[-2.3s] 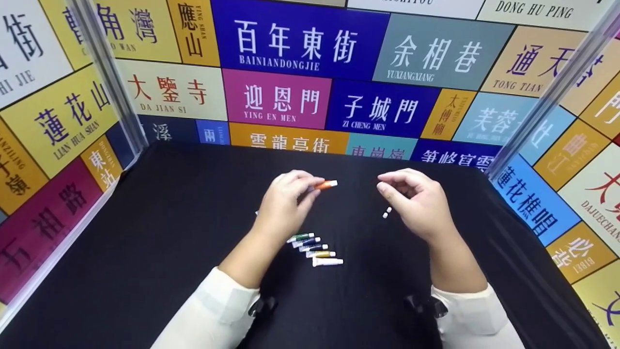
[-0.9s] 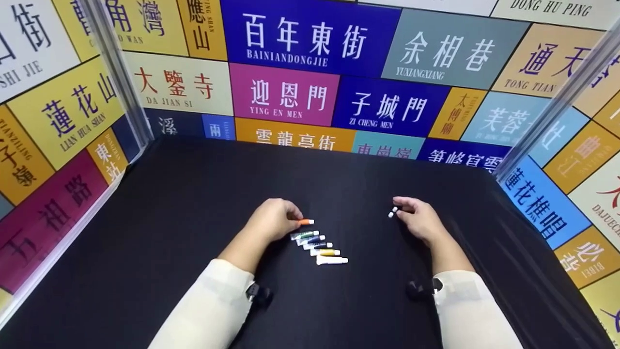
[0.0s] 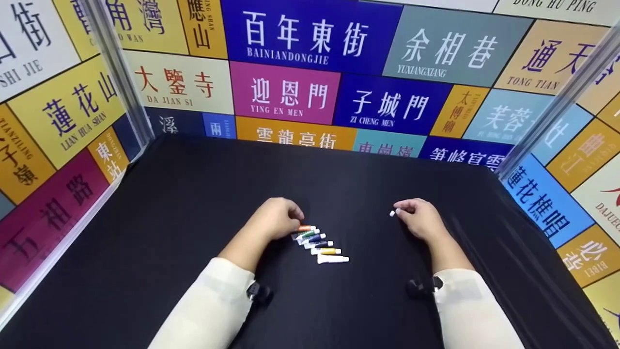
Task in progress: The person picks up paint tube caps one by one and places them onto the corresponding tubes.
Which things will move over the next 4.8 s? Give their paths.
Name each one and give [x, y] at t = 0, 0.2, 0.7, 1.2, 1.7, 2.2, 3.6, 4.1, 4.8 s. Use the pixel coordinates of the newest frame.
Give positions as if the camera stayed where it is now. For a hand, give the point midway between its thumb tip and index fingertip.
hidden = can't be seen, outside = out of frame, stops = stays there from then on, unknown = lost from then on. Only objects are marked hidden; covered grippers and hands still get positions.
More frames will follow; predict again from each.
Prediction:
lemon yellow paint tube: hidden [291, 211] [290, 212] [287, 215] [285, 204] [283, 200] [291, 189] [293, 185] [302, 182]
left hand: [305, 217] [301, 206] [297, 208] [295, 212] [294, 201] [292, 198] [302, 183] [305, 177] [317, 174]
right hand: [403, 205] [402, 204] [402, 201] [404, 197] [405, 191] [406, 185] [401, 174] [401, 176] [402, 179]

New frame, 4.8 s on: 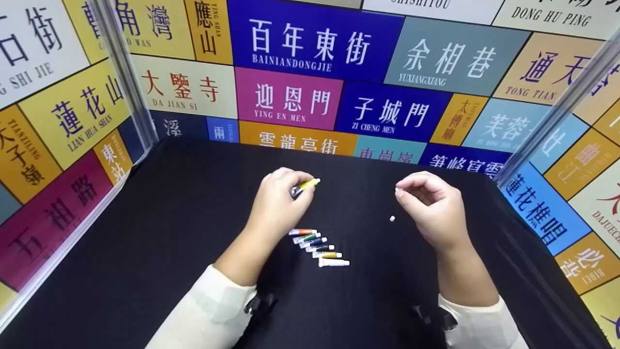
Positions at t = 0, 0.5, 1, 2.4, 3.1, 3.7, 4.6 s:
lemon yellow paint tube: [305, 186] [314, 187] [324, 190] [352, 218] [359, 220] stops
small white cap: hidden hidden hidden [399, 221] [386, 217] [378, 220] [379, 219]
left hand: [320, 178] [329, 180] [339, 183] [369, 213] [374, 216] stops
right hand: [404, 185] [404, 194] [408, 203] [408, 218] [392, 215] [385, 219] [394, 208]

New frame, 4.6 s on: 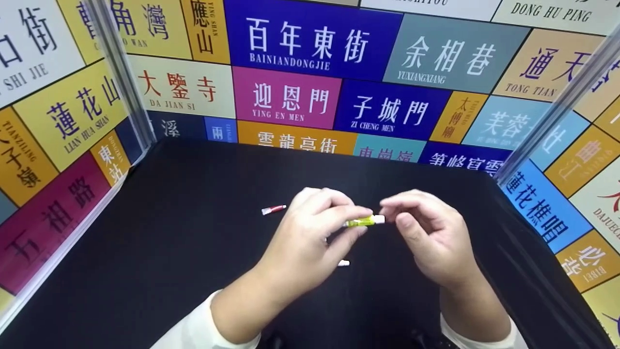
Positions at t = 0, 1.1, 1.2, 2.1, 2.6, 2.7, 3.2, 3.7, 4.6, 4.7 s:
lemon yellow paint tube: [361, 222] [361, 221] [361, 221] [360, 222] [359, 212] [358, 211] [333, 191] [310, 192] [300, 210] [299, 211]
small white cap: [379, 219] [378, 218] [376, 218] [377, 220] [381, 210] [379, 210] [349, 188] [323, 190] [310, 209] [308, 210]
left hand: [375, 218] [374, 215] [374, 216] [375, 218] [368, 209] [366, 207] [340, 186] [317, 187] [305, 207] [304, 209]
right hand: [394, 208] [382, 215] [382, 215] [380, 217] [383, 207] [384, 206] [392, 186] [398, 175] [395, 183] [395, 185]

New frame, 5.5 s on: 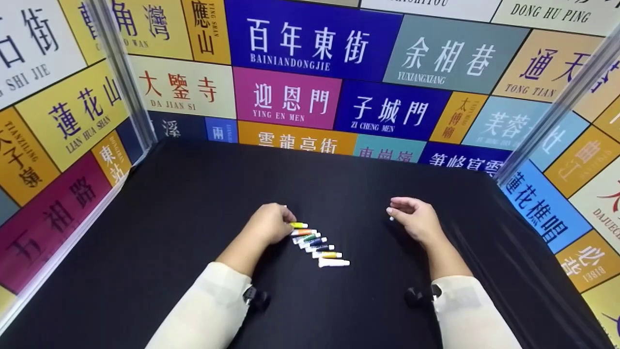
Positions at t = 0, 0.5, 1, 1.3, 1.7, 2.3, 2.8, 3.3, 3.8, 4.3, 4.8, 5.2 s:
red paint tube: [276, 208] [276, 208] [276, 208] [276, 208] [275, 209] [274, 207] [280, 194] [285, 183] [299, 179] [322, 181] [340, 191] [349, 197]
small white cap: [391, 218] [392, 217] [391, 216] [392, 216] [392, 216] [392, 214] [394, 202] [394, 190] [394, 186] [395, 188] [399, 195] [396, 197]
left hand: [299, 220] [300, 221] [288, 203] [284, 200] [280, 205] [280, 204] [285, 190] [291, 181] [307, 174] [328, 177] [347, 187] [355, 192]
right hand: [395, 201] [396, 211] [397, 215] [397, 215] [397, 214] [397, 211] [399, 197] [400, 186] [399, 180] [399, 182] [403, 190] [401, 195]

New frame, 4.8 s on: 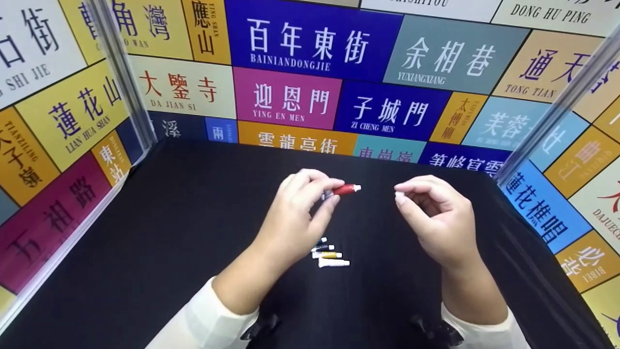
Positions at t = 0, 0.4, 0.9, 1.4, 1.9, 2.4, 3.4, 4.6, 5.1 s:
red paint tube: [341, 191] [350, 197] [354, 200] [358, 203] stops
small white cap: [399, 195] [396, 197] [388, 201] [381, 205] [378, 206] stops
left hand: [347, 187] [355, 192] [359, 196] [361, 199] [363, 201] stops
right hand: [403, 190] [401, 195] [393, 199] [385, 202] [382, 204] [382, 204] [387, 204] [386, 201] [381, 201]

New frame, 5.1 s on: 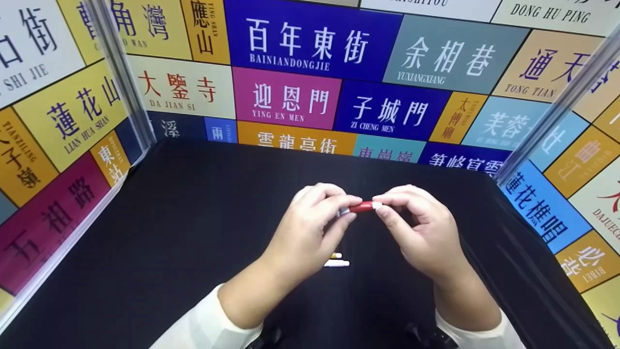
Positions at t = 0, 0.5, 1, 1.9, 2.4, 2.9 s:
red paint tube: [360, 207] [359, 204] [333, 185] [295, 196] [291, 210] [289, 223]
small white cap: [376, 205] [377, 200] [350, 182] [308, 193] [301, 209] [299, 222]
left hand: [364, 204] [360, 200] [335, 181] [298, 192] [292, 206] [290, 216]

